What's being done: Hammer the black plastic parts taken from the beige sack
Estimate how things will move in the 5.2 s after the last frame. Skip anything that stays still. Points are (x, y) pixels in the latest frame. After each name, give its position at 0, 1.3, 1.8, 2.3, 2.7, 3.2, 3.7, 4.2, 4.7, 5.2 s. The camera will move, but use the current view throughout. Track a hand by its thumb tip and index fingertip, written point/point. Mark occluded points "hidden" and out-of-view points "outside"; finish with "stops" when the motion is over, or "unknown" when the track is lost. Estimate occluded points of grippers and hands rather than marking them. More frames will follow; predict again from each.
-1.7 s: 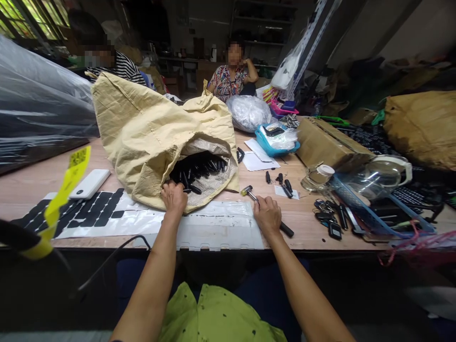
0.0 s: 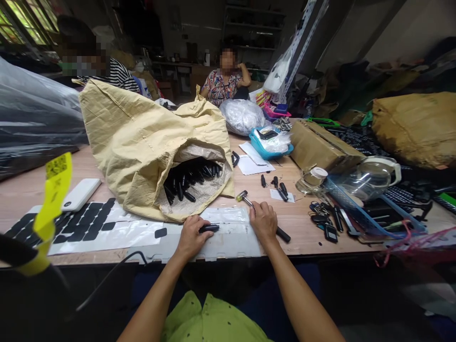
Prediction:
small hammer with yellow face: (254, 208) (264, 209) (230, 239) (235, 238) (249, 215) stops
black plastic part: (209, 228) (219, 230) (212, 229) (214, 229) (214, 228) hidden hidden hidden hidden hidden
black plastic part: (190, 197) (190, 197) (190, 197) (190, 197) (190, 197) (190, 197) (190, 197) (190, 197) (193, 194) (217, 223)
left hand: (209, 231)/(211, 225) (218, 234)/(218, 230) (214, 232)/(215, 229) (214, 232)/(215, 231) (213, 230)/(213, 228) (214, 285)/(220, 279) (213, 279)/(218, 272) (219, 221)/(221, 225) (193, 198)/(191, 189) (217, 226)/(219, 222)
right hand: (252, 208)/(250, 204) (262, 209)/(259, 207) (233, 244)/(222, 230) (236, 246)/(226, 230) (250, 216)/(244, 208) (248, 214)/(243, 206) stops

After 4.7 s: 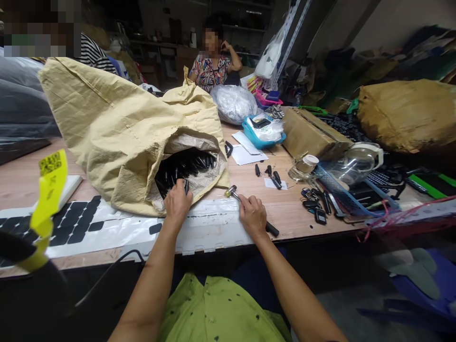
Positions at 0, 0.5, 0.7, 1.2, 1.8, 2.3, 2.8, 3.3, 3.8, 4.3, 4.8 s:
small hammer with yellow face: (242, 203) (243, 201) (244, 202) (226, 226) (246, 204) (252, 194) (253, 195) (252, 194) (252, 194) (248, 198) (226, 226)
black plastic part: (187, 187) (214, 214) (215, 214) (214, 214) (215, 215) (231, 256) hidden hidden hidden hidden hidden
left hand: (187, 191)/(185, 182) (213, 217)/(215, 213) (214, 218)/(216, 213) (215, 217)/(214, 218) (214, 218)/(216, 216) (230, 260)/(229, 256) (223, 279)/(227, 265) (176, 185)/(172, 192) (213, 218)/(212, 217) stops
right hand: (242, 203)/(237, 195) (243, 201)/(239, 195) (244, 204)/(238, 197) (229, 227)/(219, 217) (246, 206)/(241, 199) (250, 195)/(248, 190) (251, 195)/(249, 190) (250, 195)/(248, 189) (250, 194)/(248, 190) (247, 201)/(242, 195) (231, 228)/(219, 218)

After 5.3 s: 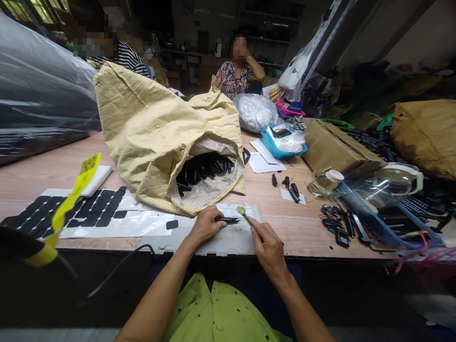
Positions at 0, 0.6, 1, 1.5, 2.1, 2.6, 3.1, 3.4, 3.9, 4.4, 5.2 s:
small hammer with yellow face: (252, 225) (265, 205) (266, 205) (265, 206) (265, 206) (265, 204) (259, 211) (243, 229) (240, 232) (255, 221) (263, 212)
left hand: (222, 222)/(224, 221) (222, 225)/(227, 224) (223, 269)/(225, 270) (221, 227)/(222, 234) (187, 190)/(190, 188) (227, 223)/(227, 216) (224, 224)/(222, 220) (225, 223)/(224, 219) (224, 221)/(225, 221) (224, 222)/(224, 221) (222, 272)/(228, 266)
right hand: (253, 228)/(245, 216) (265, 205)/(262, 199) (264, 205)/(262, 199) (264, 205)/(262, 200) (264, 205)/(261, 199) (263, 205)/(261, 200) (260, 213)/(254, 205) (243, 230)/(235, 219) (242, 234)/(233, 221) (256, 223)/(248, 212) (261, 211)/(257, 204)

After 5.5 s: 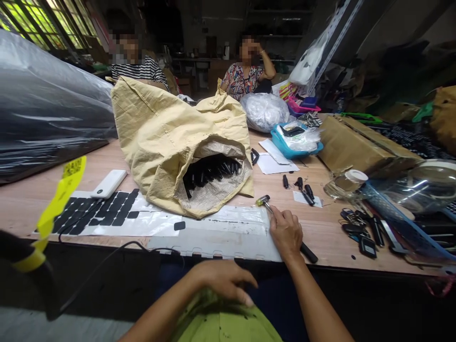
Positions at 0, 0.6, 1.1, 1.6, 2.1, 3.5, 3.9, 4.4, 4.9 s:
small hammer with yellow face: (275, 216) (274, 215) (273, 214) (253, 235) (254, 238) (278, 211) stops
black plastic part: hidden hidden hidden hidden hidden hidden hidden (220, 200) (238, 225)
left hand: (249, 308)/(257, 292) (203, 179)/(201, 178) (234, 227)/(233, 223) (235, 226)/(235, 223) (235, 225)/(236, 223) (230, 304)/(233, 302) (197, 189)/(191, 194) (220, 203)/(220, 202) (237, 228)/(237, 225)
right hand: (273, 215)/(269, 206) (272, 215)/(267, 205) (272, 213)/(268, 205) (253, 240)/(243, 224) (256, 240)/(246, 226) (277, 211)/(273, 203) stops

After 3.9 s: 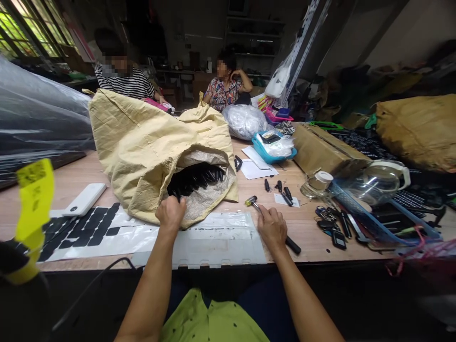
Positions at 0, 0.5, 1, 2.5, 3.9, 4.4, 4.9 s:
small hammer with yellow face: (263, 214) (263, 213) (263, 214) (262, 215) (261, 214) (262, 214) (240, 239)
black plastic part: hidden (207, 208) (226, 232) (226, 232) (226, 232) (225, 230) (222, 230)
left hand: (184, 198)/(178, 204) (208, 211)/(208, 210) (226, 235)/(226, 232) (225, 234)/(226, 232) (225, 234)/(226, 232) (222, 236)/(221, 228) (223, 233)/(223, 230)
right hand: (261, 215)/(257, 206) (261, 214)/(257, 206) (262, 215)/(257, 206) (261, 215)/(257, 206) (261, 215)/(256, 207) (262, 215)/(257, 206) (243, 241)/(233, 226)

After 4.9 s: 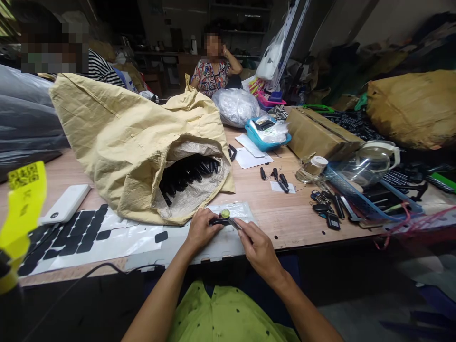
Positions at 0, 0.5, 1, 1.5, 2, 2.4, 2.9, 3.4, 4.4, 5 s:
small hammer with yellow face: (239, 229) (242, 230) (258, 205) (257, 205) (257, 203) (256, 204) (255, 203) (257, 204) (256, 210) (260, 198)
black plastic part: hidden hidden hidden hidden hidden hidden (220, 223) (223, 221) (224, 221) (252, 292)
left hand: (221, 225)/(221, 221) (220, 224)/(220, 222) (222, 225)/(220, 220) (241, 292)/(244, 285) (243, 277)/(242, 274) (177, 189)/(169, 186) (212, 225)/(216, 222) (220, 225)/(221, 221) (222, 224)/(223, 220) (245, 295)/(250, 288)
right hand: (241, 231)/(231, 217) (244, 234)/(233, 219) (258, 206)/(252, 199) (256, 204)/(252, 197) (256, 205)/(251, 197) (255, 204)/(251, 197) (255, 205)/(250, 196) (258, 205)/(252, 196) (257, 211)/(251, 201) (259, 198)/(256, 192)

